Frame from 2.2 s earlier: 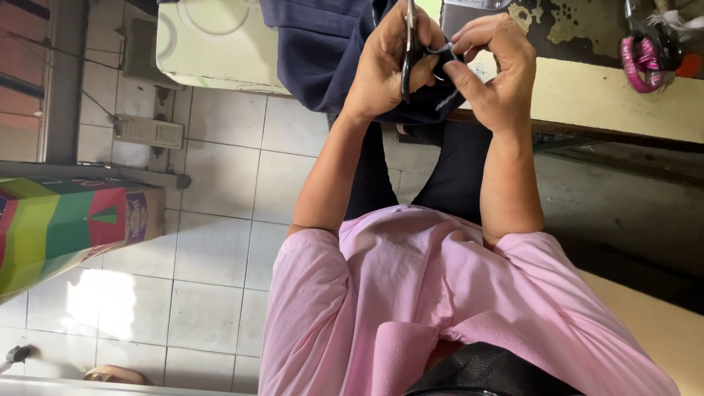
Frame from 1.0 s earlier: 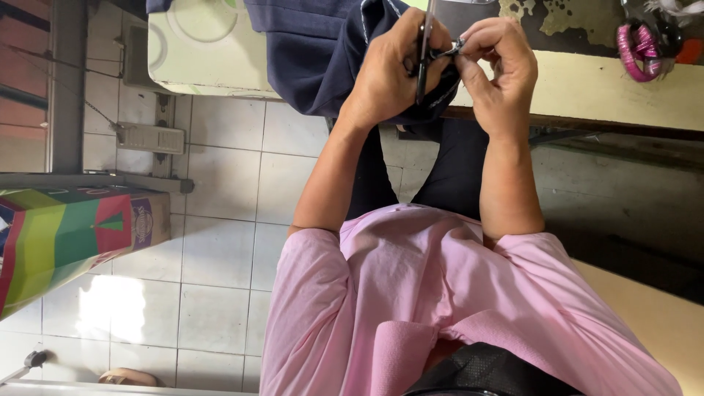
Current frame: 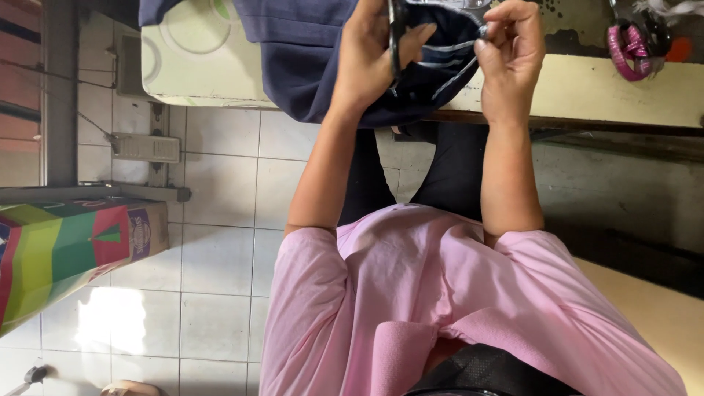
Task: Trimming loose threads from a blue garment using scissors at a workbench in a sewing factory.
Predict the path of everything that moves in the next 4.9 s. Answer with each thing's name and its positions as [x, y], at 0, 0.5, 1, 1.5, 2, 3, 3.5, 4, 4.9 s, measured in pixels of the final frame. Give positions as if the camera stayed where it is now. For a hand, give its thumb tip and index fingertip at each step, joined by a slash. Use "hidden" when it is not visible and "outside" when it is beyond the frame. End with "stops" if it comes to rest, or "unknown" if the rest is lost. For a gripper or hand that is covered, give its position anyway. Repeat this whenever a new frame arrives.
black-handled scissors: [395, 24] [544, 120] [572, 92] [564, 75] stops
navy blue garment: [317, 59] [396, 111] [396, 111] [396, 111] [353, 69] [343, 70] [346, 76] [343, 70] [323, 81]
left hand: [431, 28]/[407, 12] [524, 152]/[535, 115] [561, 75]/[579, 75] [447, 109]/[446, 111] [422, 63]/[437, 46] [410, 63]/[416, 32] [418, 58]/[410, 53] [426, 57]/[421, 51] [401, 54]/[388, 42]
right hand: [480, 41]/[490, 22] [590, 75]/[600, 69] [623, 91]/[628, 91] [459, 93]/[429, 78] [435, 82]/[423, 68] [456, 53]/[446, 36] [461, 64]/[456, 54] [448, 47]/[460, 46] [463, 50]/[467, 35]

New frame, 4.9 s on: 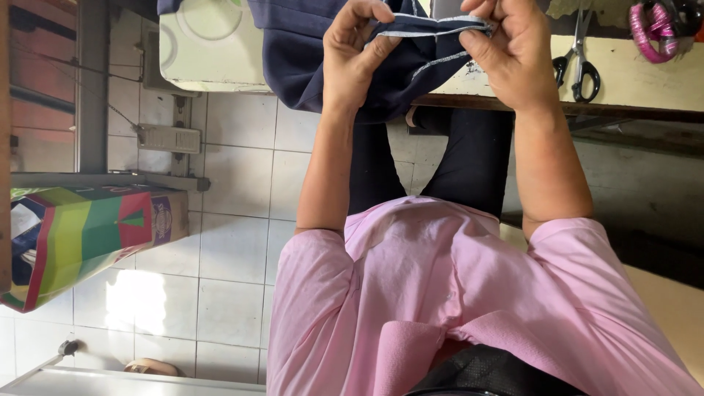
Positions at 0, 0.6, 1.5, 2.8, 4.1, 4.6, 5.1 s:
navy blue garment: [310, 51] [318, 50] [328, 57] [338, 60] [330, 21] [331, 11] [334, 13]
left hand: [401, 33]/[388, 21] [404, 14]/[394, 15] [421, 65]/[423, 46] [430, 59]/[428, 58] unknown
right hand: [466, 28]/[470, 13] [484, 8]/[485, 4] [442, 58]/[450, 38] [438, 57]/[441, 53] [482, 69]/[496, 58] [475, 61]/[481, 26] [476, 56]/[479, 20]

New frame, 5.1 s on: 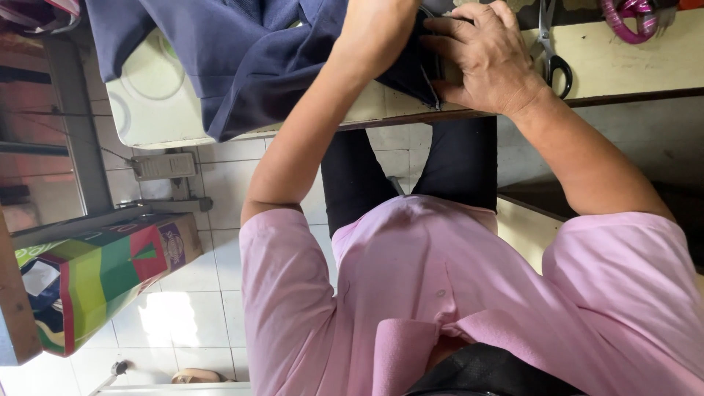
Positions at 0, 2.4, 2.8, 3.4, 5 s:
navy blue garment: [269, 55] [254, 20] [252, 26] [249, 27] [244, 5]

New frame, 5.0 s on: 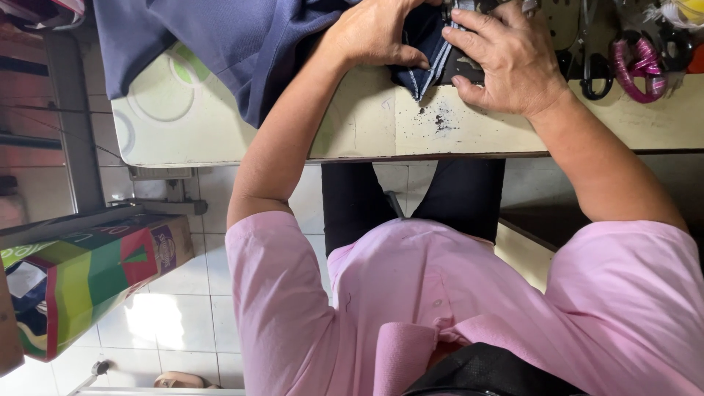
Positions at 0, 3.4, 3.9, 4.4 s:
navy blue garment: [264, 42] [284, 56] [282, 57] [285, 62]

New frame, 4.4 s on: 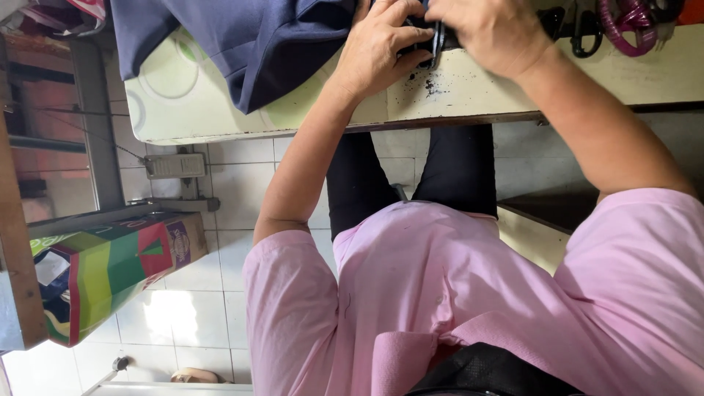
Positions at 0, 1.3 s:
left hand: [428, 54]/[430, 35] [411, 42]/[429, 18]

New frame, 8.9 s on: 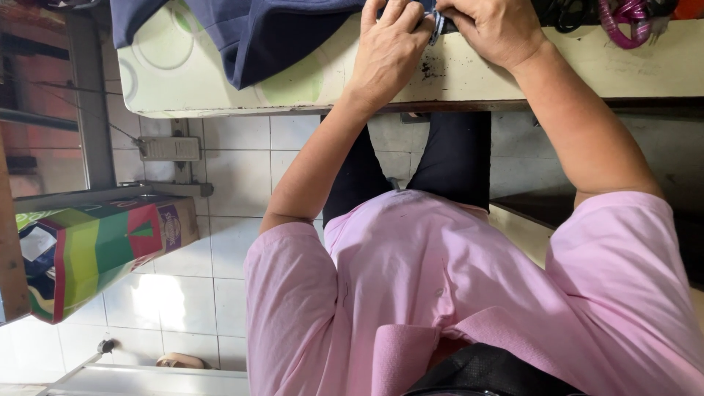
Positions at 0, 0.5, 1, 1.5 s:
left hand: [419, 25]/[426, 22] [416, 25]/[425, 29] [409, 33]/[422, 6] [414, 32]/[428, 23]

